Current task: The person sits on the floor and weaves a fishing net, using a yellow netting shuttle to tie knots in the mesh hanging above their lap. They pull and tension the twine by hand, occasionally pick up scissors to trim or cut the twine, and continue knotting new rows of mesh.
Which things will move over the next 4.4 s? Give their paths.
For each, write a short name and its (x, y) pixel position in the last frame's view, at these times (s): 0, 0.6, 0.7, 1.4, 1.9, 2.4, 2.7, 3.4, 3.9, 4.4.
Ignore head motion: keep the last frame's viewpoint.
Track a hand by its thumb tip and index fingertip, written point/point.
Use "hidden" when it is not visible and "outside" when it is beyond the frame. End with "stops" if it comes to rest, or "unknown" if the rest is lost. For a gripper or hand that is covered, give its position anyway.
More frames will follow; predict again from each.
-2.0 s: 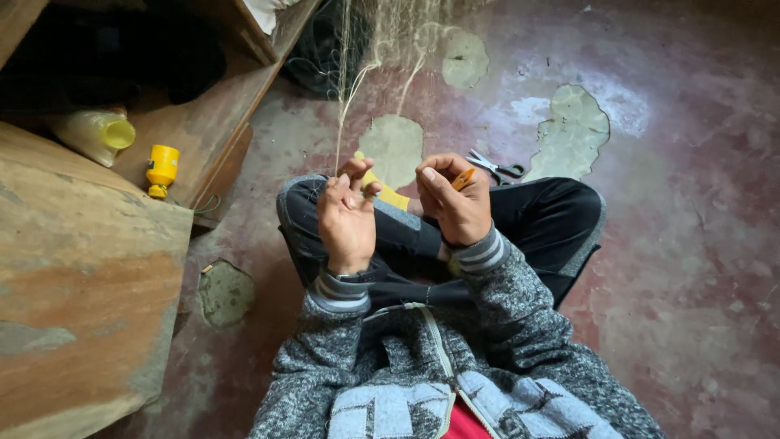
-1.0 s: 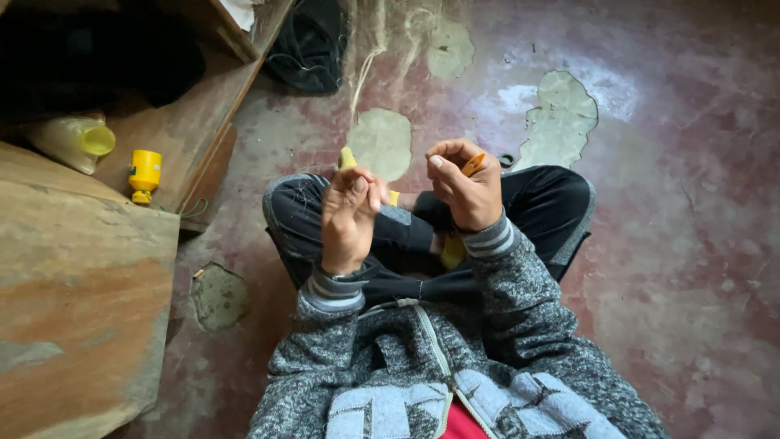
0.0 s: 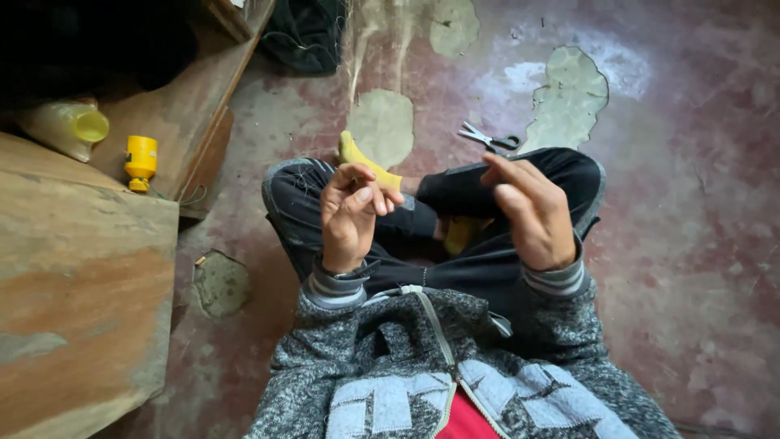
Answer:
yellow netting shuttle: (499, 166) (556, 171) (568, 172) (380, 171) (401, 299) (332, 287) (409, 185) (380, 197) (375, 215) (417, 204)
pale fine-mesh fishing net: (375, 46) (354, 53) (351, 54) (349, 63) (351, 64) (370, 68) (354, 78) (352, 81) (358, 81) (340, 82)
left hand: (368, 191)/(372, 175) (349, 182)/(353, 176) (346, 188)/(350, 179) (349, 201)/(351, 186) (349, 190)/(352, 189) (373, 211)/(368, 203) (362, 206)/(358, 201) (360, 211)/(355, 205) (367, 213)/(359, 205) (340, 197)/(335, 191)
right hand: (502, 187)/(483, 156) (586, 183)/(571, 146) (561, 176)/(562, 143) (392, 174)/(382, 173) (409, 287)/(390, 279) (342, 282)/(330, 278) (425, 182)/(418, 179) (395, 187)/(380, 190) (379, 213)/(365, 203) (406, 210)/(408, 203)

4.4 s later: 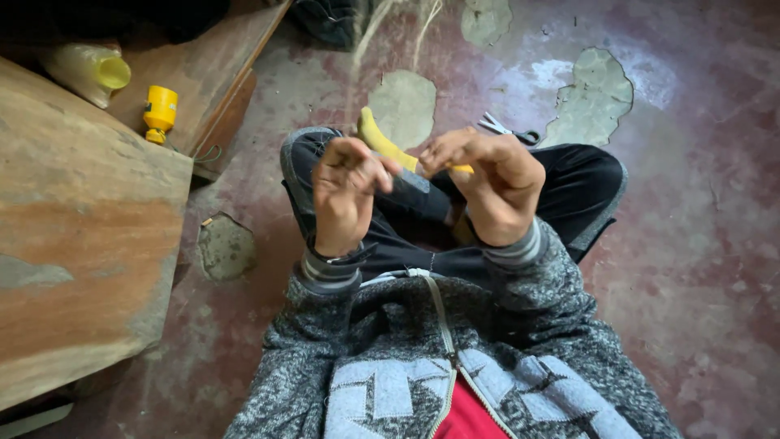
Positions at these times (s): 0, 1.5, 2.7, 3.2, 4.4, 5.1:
yellow netting shuttle: (458, 167) (427, 162) (526, 113) (489, 74) (389, 136) (414, 129)
pale fine-mesh fishing net: (390, 44) (367, 48) (348, 48) (328, 45) (334, 45) (336, 40)
left hand: (372, 162)/(367, 156) (346, 159)/(347, 156) (332, 162)/(333, 164) (322, 140)/(314, 155) (307, 139)/(308, 140) (331, 129)/(318, 138)
right hand: (446, 172)/(449, 165) (420, 157)/(417, 155) (543, 102)/(540, 102) (499, 54)/(498, 52) (392, 123)/(387, 124) (412, 140)/(409, 139)

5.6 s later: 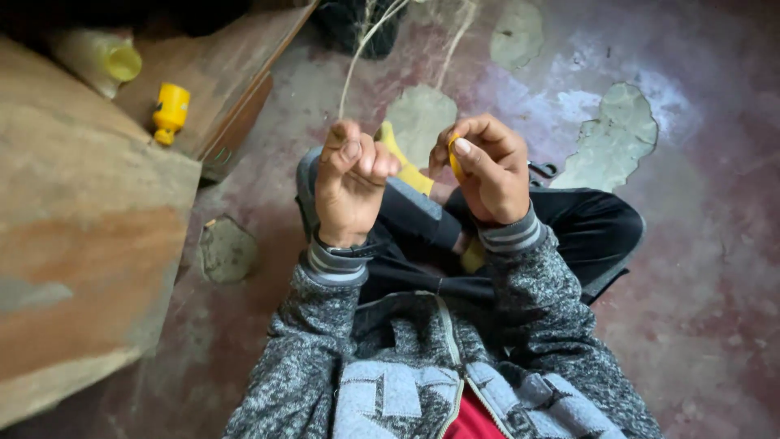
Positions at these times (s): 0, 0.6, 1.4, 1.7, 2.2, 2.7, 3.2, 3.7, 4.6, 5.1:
yellow netting shuttle: (456, 156) (531, 104) (581, 184) (531, 183) (475, 170) (475, 191) (475, 217) (527, 269) (451, 214) (529, 314)
pale fine-mesh fishing net: (397, 51) (444, 22) (450, 49) (446, 54) (435, 65) (417, 74) (398, 83) (401, 93) (398, 109) (425, 100)
left hand: (355, 147)/(354, 143) (398, 113)/(406, 118) (418, 151)/(424, 155) (411, 158)/(420, 161) (403, 175)/(416, 179) (393, 177)/(404, 176) (375, 187)/(378, 184) (391, 195)/(391, 194) (388, 216)/(381, 215) (408, 201)/(408, 200)
right hand: (459, 144)/(456, 139) (531, 108)/(530, 105) (590, 178)/(584, 171) (558, 174)/(536, 171) (514, 164)/(484, 158) (427, 142)/(426, 152) (514, 169)/(496, 174) (532, 261)/(528, 260) (460, 210)/(456, 210) (539, 304)/(525, 298)

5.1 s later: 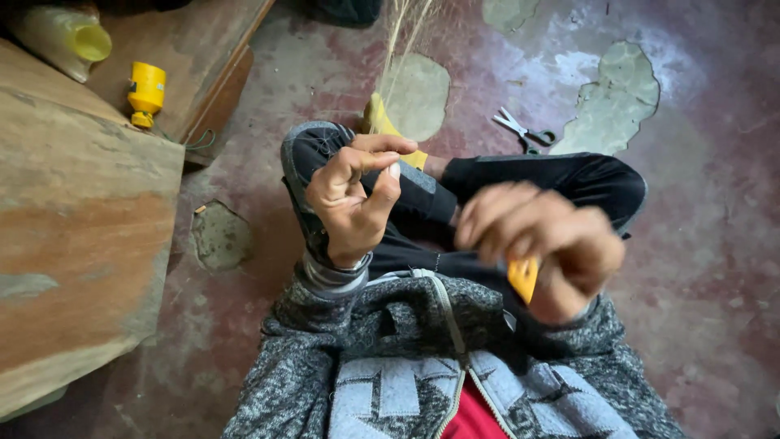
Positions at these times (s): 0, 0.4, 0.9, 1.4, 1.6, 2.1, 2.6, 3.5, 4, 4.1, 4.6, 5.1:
yellow netting shuttle: (524, 273) (499, 182) (496, 182) (483, 179) (483, 185) (482, 182) (533, 179) (529, 235) (463, 213) (437, 212) (418, 178) (427, 206)
pale fine-mesh fishing net: (402, 54) (428, 55) (442, 50) (449, 55) (447, 56) (449, 50) (431, 52) (399, 79) (392, 87) (391, 90) (361, 100) (388, 72)
left hand: (392, 167)/(392, 166) (424, 169)/(424, 169) (436, 179)/(433, 179) (438, 183)/(434, 183) (427, 180)/(427, 181) (432, 184)/(428, 185) (410, 178)/(413, 177) (386, 191)/(394, 182) (374, 188)/(385, 185) (372, 190)/(380, 183) (353, 191)/(363, 185) (376, 172)/(384, 170)
right hand: (534, 262)/(518, 256) (505, 189)/(485, 178) (504, 187)/(482, 178) (486, 183)/(469, 175) (485, 191)/(467, 180) (484, 188)/(470, 181) (537, 176)/(521, 166) (579, 231)/(526, 202) (517, 205)/(461, 189) (487, 192)/(448, 189) (378, 180)/(393, 196) (453, 232)/(453, 224)

